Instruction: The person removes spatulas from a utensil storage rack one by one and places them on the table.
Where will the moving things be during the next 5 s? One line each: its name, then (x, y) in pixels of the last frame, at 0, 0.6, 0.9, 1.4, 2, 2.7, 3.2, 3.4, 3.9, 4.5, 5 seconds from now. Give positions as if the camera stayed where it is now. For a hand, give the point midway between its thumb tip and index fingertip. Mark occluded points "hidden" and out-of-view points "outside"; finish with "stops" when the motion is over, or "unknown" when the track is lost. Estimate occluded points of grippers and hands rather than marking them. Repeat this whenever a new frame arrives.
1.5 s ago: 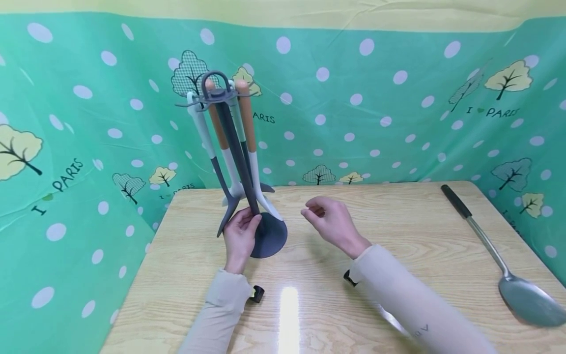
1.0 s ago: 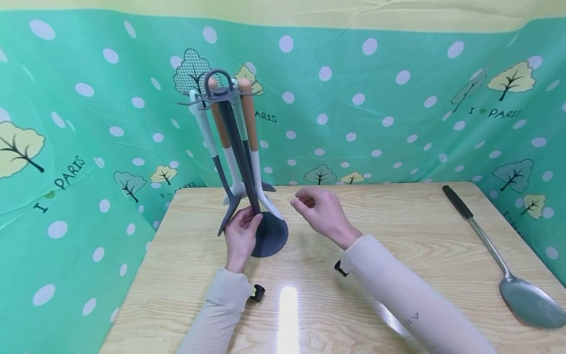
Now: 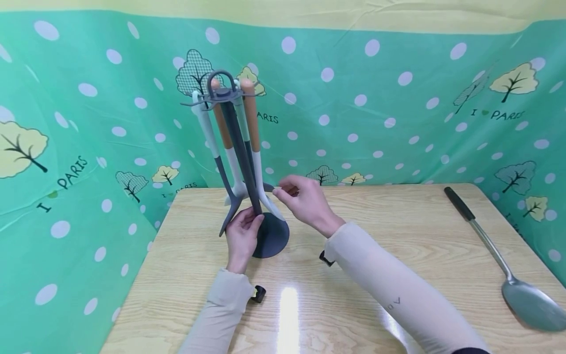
white spatula with wooden handle: (256, 155) (256, 155) (257, 156) (259, 158) (262, 161) (263, 165) (265, 168) (266, 168) (268, 167) (273, 162) (280, 159)
right hand: (272, 190) (257, 176) (250, 174) (254, 178) (256, 183) (256, 188) (258, 189) (260, 190) (263, 189) (267, 183) (272, 181)

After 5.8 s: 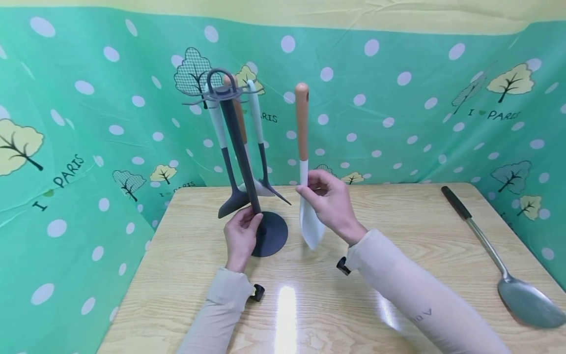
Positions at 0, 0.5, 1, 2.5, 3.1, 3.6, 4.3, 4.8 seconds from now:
white spatula with wooden handle: (303, 165) (311, 171) (320, 175) (373, 184) (397, 193) (415, 201) (436, 210) (452, 218)
right hand: (295, 185) (303, 189) (313, 191) (365, 200) (388, 209) (406, 216) (428, 224) (446, 231)

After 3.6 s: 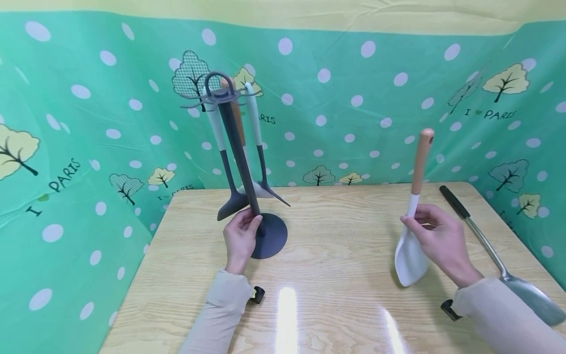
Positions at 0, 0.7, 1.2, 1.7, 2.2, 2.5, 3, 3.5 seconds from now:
white spatula with wooden handle: (414, 202) (435, 210) (451, 218) (464, 228) (468, 236) (468, 240) (462, 241) (457, 244)
right hand: (405, 217) (427, 224) (445, 231) (455, 240) (461, 247) (462, 251) (458, 251) (457, 255)

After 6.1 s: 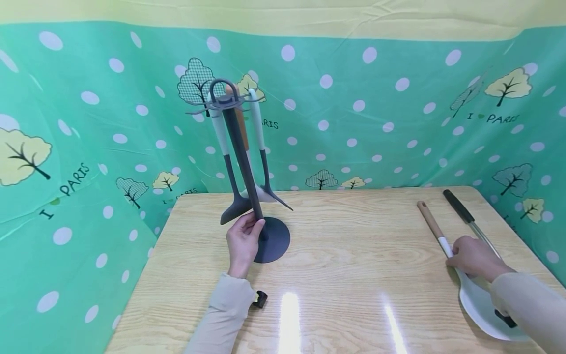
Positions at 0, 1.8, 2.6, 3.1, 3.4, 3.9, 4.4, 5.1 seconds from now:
right hand: (453, 265) (452, 254) (426, 246) (408, 246) (401, 247) (385, 246) (368, 245) (347, 242)

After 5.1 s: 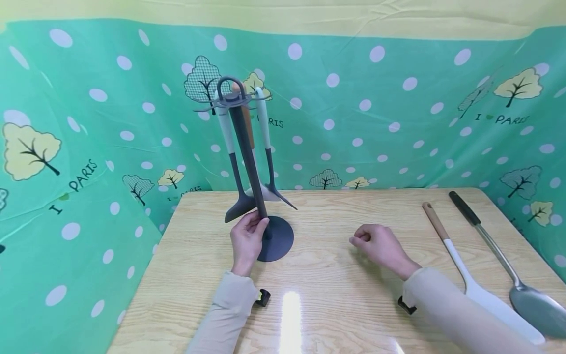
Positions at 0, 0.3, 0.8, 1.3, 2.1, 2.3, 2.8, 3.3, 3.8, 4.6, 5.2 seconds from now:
right hand: (351, 242) (344, 240) (329, 235) (315, 226) (298, 211) (294, 207) (284, 194) (272, 178) (266, 169) (267, 173) (268, 175)

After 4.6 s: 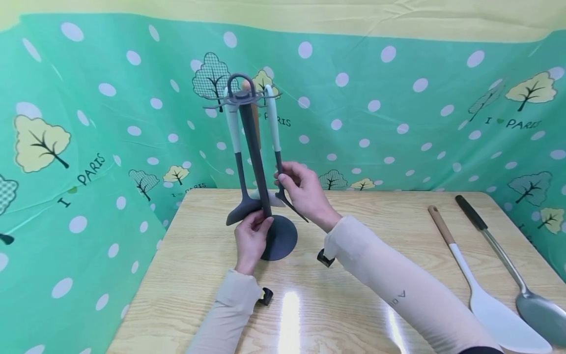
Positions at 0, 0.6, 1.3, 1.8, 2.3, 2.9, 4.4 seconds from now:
dark spatula with mint handle: (278, 155) (279, 156) (280, 157) (283, 159) (286, 161) stops
right hand: (273, 172) (274, 174) (276, 176) (279, 177) (282, 180) stops

